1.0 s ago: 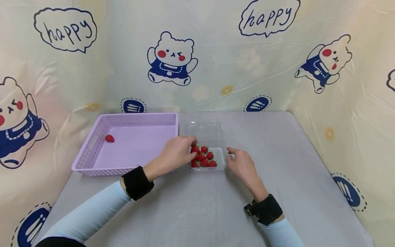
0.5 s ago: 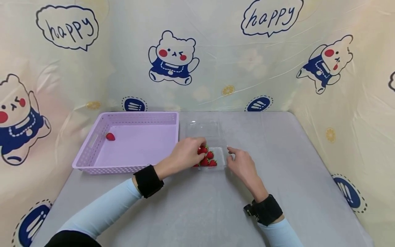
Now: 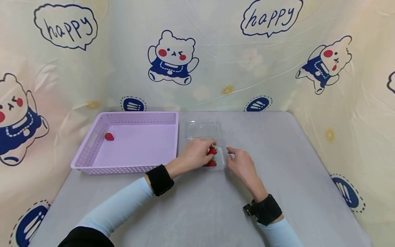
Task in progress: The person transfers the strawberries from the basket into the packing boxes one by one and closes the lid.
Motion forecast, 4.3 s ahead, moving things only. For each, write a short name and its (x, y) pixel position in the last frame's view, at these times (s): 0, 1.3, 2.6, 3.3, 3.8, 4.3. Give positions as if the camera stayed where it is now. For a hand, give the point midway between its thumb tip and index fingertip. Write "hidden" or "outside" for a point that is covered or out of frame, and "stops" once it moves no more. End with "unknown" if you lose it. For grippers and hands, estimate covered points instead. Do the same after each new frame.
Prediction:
red strawberry: (212, 151) (218, 156) (216, 159) stops
left hand: (209, 152) (214, 158) (212, 154) (210, 154) (206, 148) (194, 135)

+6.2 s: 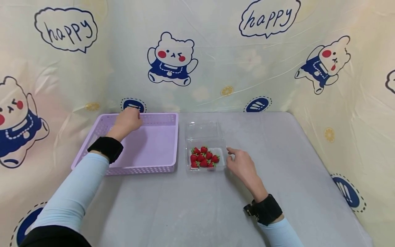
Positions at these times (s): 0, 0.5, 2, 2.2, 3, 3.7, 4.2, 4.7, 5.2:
red strawberry: hidden hidden hidden hidden (129, 140) (133, 140) (137, 138) (144, 135) (152, 132)
left hand: (131, 121) (119, 128) (109, 133) unknown

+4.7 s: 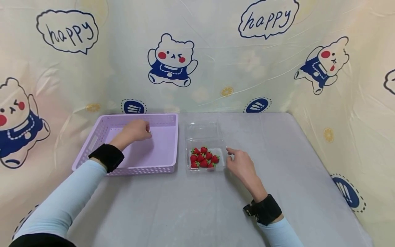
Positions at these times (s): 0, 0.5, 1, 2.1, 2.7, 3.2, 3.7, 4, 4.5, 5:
red strawberry: (145, 136) (152, 132) (157, 134) (171, 136) (179, 140) (188, 143) (197, 147) (202, 148) (210, 149) (213, 150)
left hand: (142, 134) (148, 134) (153, 135) (168, 137) (177, 140) (186, 145) (194, 148) (198, 150) (207, 153) (209, 153)

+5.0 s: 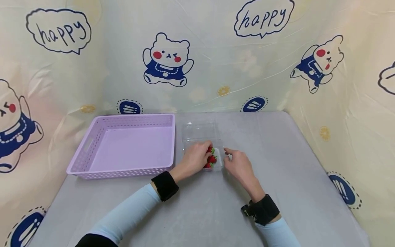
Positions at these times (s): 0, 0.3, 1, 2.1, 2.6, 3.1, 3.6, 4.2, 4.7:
left hand: (206, 153) (207, 153) (208, 153) (192, 143) (182, 140) (181, 136) (180, 134) (175, 129) (178, 130)
right hand: (220, 154) (220, 154) (220, 154) (220, 154) (225, 147) (222, 138) (221, 135) (225, 131) (228, 129)

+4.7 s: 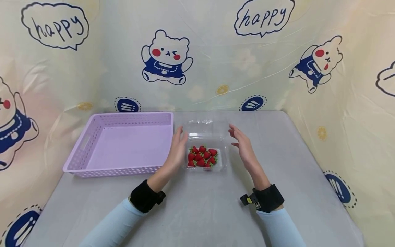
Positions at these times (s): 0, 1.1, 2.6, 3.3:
clear plastic clamshell box: (204, 146) (205, 154) stops
left hand: (177, 129) (176, 155) (182, 162) (182, 161)
right hand: (227, 128) (225, 156) (224, 157) (223, 158)

